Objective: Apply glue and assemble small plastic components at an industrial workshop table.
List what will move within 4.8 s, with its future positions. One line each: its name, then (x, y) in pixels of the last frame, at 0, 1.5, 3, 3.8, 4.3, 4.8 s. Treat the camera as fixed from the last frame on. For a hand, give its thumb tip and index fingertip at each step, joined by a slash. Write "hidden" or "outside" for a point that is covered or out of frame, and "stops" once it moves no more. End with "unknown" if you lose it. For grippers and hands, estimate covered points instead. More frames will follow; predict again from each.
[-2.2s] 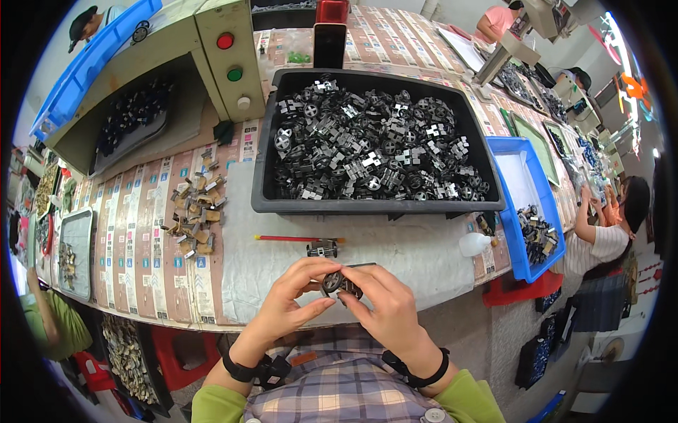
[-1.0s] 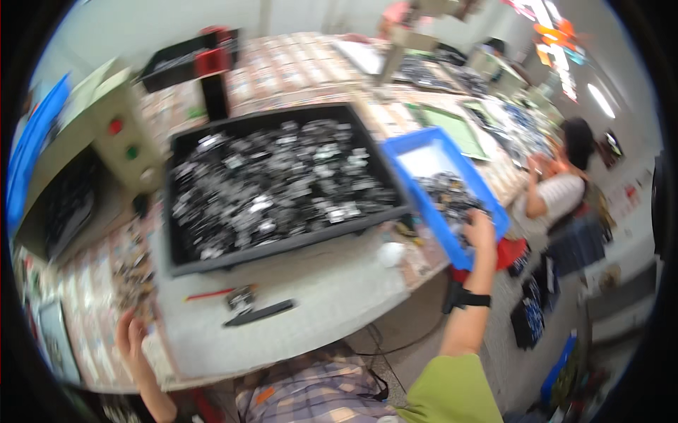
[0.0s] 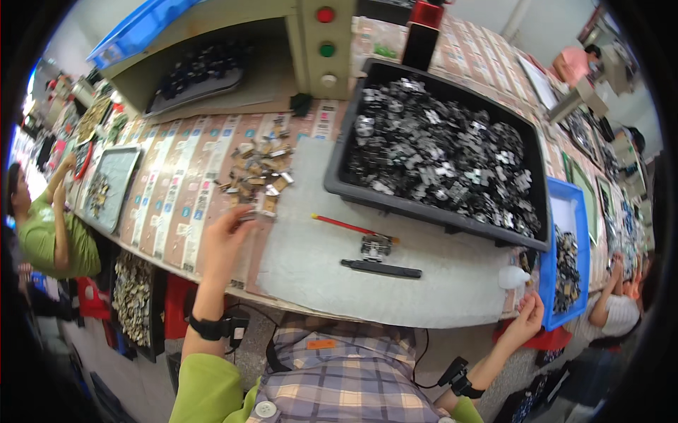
white squeeze glue bottle: (512, 277) (409, 289) (433, 316) (431, 317) (516, 270) (503, 278)
tan plastic body piece: (249, 215) (374, 294) (363, 282) (362, 280) (337, 256) (327, 244)
left hand: (248, 223)/(245, 211) (360, 301)/(368, 291) (358, 308)/(363, 264) (359, 306)/(362, 262) (329, 278)/(325, 235) (327, 262)/(320, 224)
right hand: (533, 297)/(532, 292) (404, 302)/(398, 282) (417, 328)/(442, 307) (413, 328)/(439, 308) (508, 277)/(520, 266) (500, 272)/(517, 258)

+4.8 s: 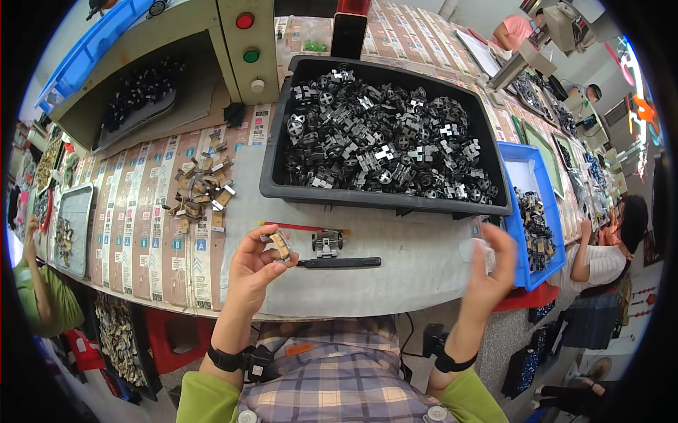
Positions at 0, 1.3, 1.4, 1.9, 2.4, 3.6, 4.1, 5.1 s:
black wheeled plastic chassis: (327, 243) (346, 266) (346, 268) (341, 258) (341, 261) (358, 267) (365, 268) (356, 278)
tan plastic body piece: (280, 246) (336, 249) (337, 250) (327, 247) (322, 246) (349, 276) (357, 276) (348, 284)
left hand: (286, 265)/(275, 227) (332, 273)/(331, 227) (333, 272)/(337, 229) (324, 266)/(326, 228) (315, 264)/(318, 225) (356, 300)/(346, 251) (360, 303)/(353, 246) (346, 283)/(351, 247)
right hand: (468, 247)/(483, 230) (360, 254)/(349, 254) (359, 254)/(349, 254) (355, 253)/(353, 249) (353, 261)/(355, 252) (362, 284)/(369, 248) (370, 282)/(381, 255) (365, 292)/(369, 266)

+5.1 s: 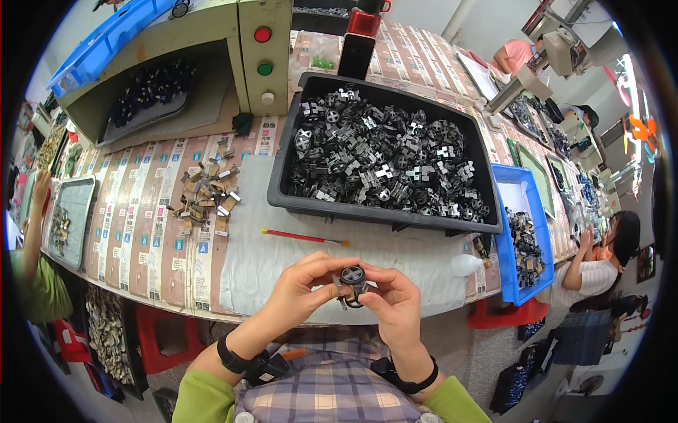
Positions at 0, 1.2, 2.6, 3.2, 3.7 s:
left hand: (343, 289)/(349, 256) (343, 285)/(343, 256) (331, 292)/(349, 266) (342, 290)/(354, 264) (331, 293)/(345, 273)

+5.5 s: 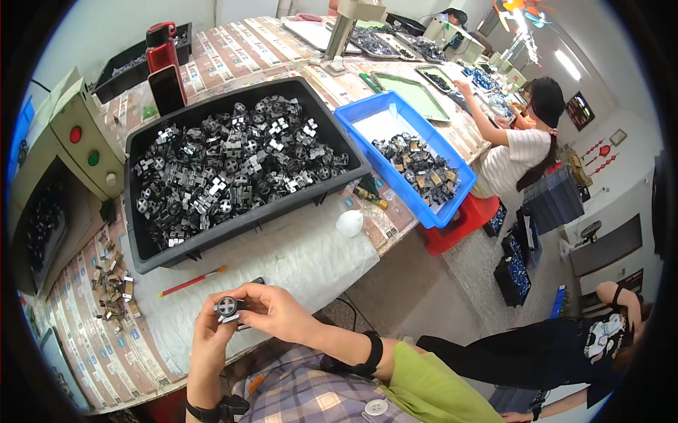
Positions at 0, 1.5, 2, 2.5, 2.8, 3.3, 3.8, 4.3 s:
white squeeze glue bottle: (350, 223) (362, 217) (301, 251) (223, 314) (238, 297) (231, 313) (227, 320) (230, 315)
tan plastic body piece: (133, 309) (133, 309) (134, 322) (195, 328) (198, 329) (194, 329) (193, 328) (187, 324)
left hand: (237, 324)/(234, 294) (124, 330)/(118, 322) (145, 324)/(140, 321) (182, 319)/(198, 324) (192, 325)/(200, 327) (200, 339)/(187, 306) (196, 336)/(188, 303) unknown
right hand: (239, 315)/(226, 297) (355, 218)/(363, 207) (303, 251)/(304, 231) (231, 331)/(220, 301) (256, 305)/(268, 271) (256, 318)/(270, 285) (243, 325)/(262, 296) (242, 320)/(258, 293)

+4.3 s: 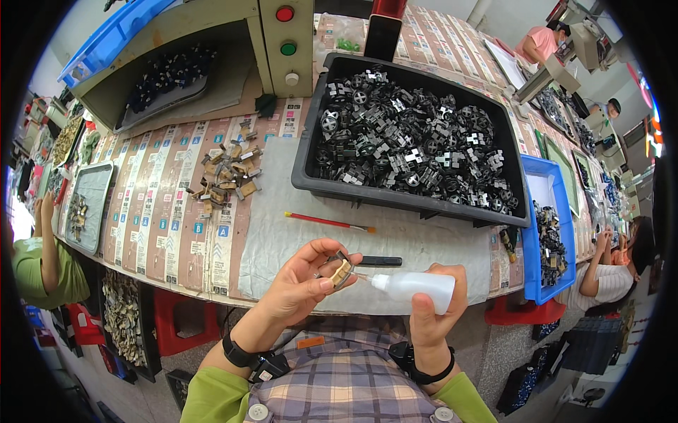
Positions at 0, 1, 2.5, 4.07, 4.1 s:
white squeeze glue bottle: (418, 290) (495, 257) stops
tan plastic body piece: (331, 266) (312, 251) (353, 266) (357, 249) (359, 245)
black wheeled plastic chassis: hidden hidden (383, 257) (393, 244) (391, 250)
right hand: (411, 297)/(430, 279) (484, 260)/(495, 247) (401, 259)/(387, 249) (403, 254)/(391, 242) (397, 256)/(389, 239)

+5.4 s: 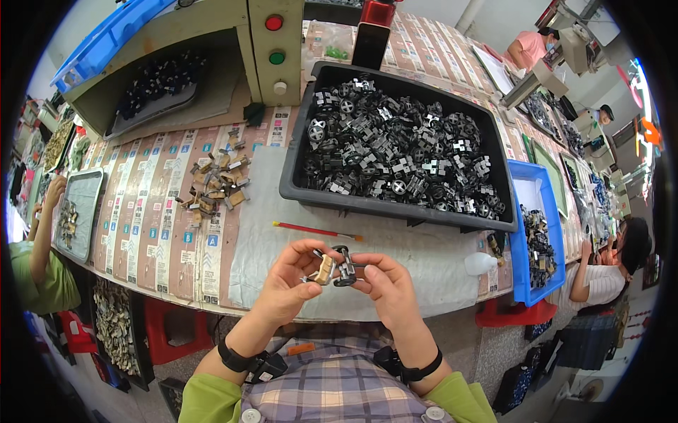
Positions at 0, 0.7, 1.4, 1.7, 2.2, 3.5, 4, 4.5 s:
tan plastic body piece: (323, 270) (346, 288) (343, 283) (343, 284) (343, 279) (349, 271) (343, 272) (341, 281)
black wheeled plastic chassis: (344, 265) (355, 283) (353, 276) (352, 275) (352, 270) (360, 264) (355, 271) (353, 277)
left hand: (319, 287)/(320, 243) (347, 310)/(346, 269) (348, 303)/(338, 270) (349, 302)/(340, 270) (344, 294)/(342, 263) (342, 291)/(346, 254) (346, 281)/(345, 251) (346, 286)/(346, 263)
right hand: (360, 274)/(355, 255) (362, 283)/(351, 269) (360, 290)/(360, 256) (357, 288)/(358, 256) (358, 282)/(360, 255) (357, 279)/(373, 253) (354, 291)/(367, 258) (356, 296)/(362, 261)

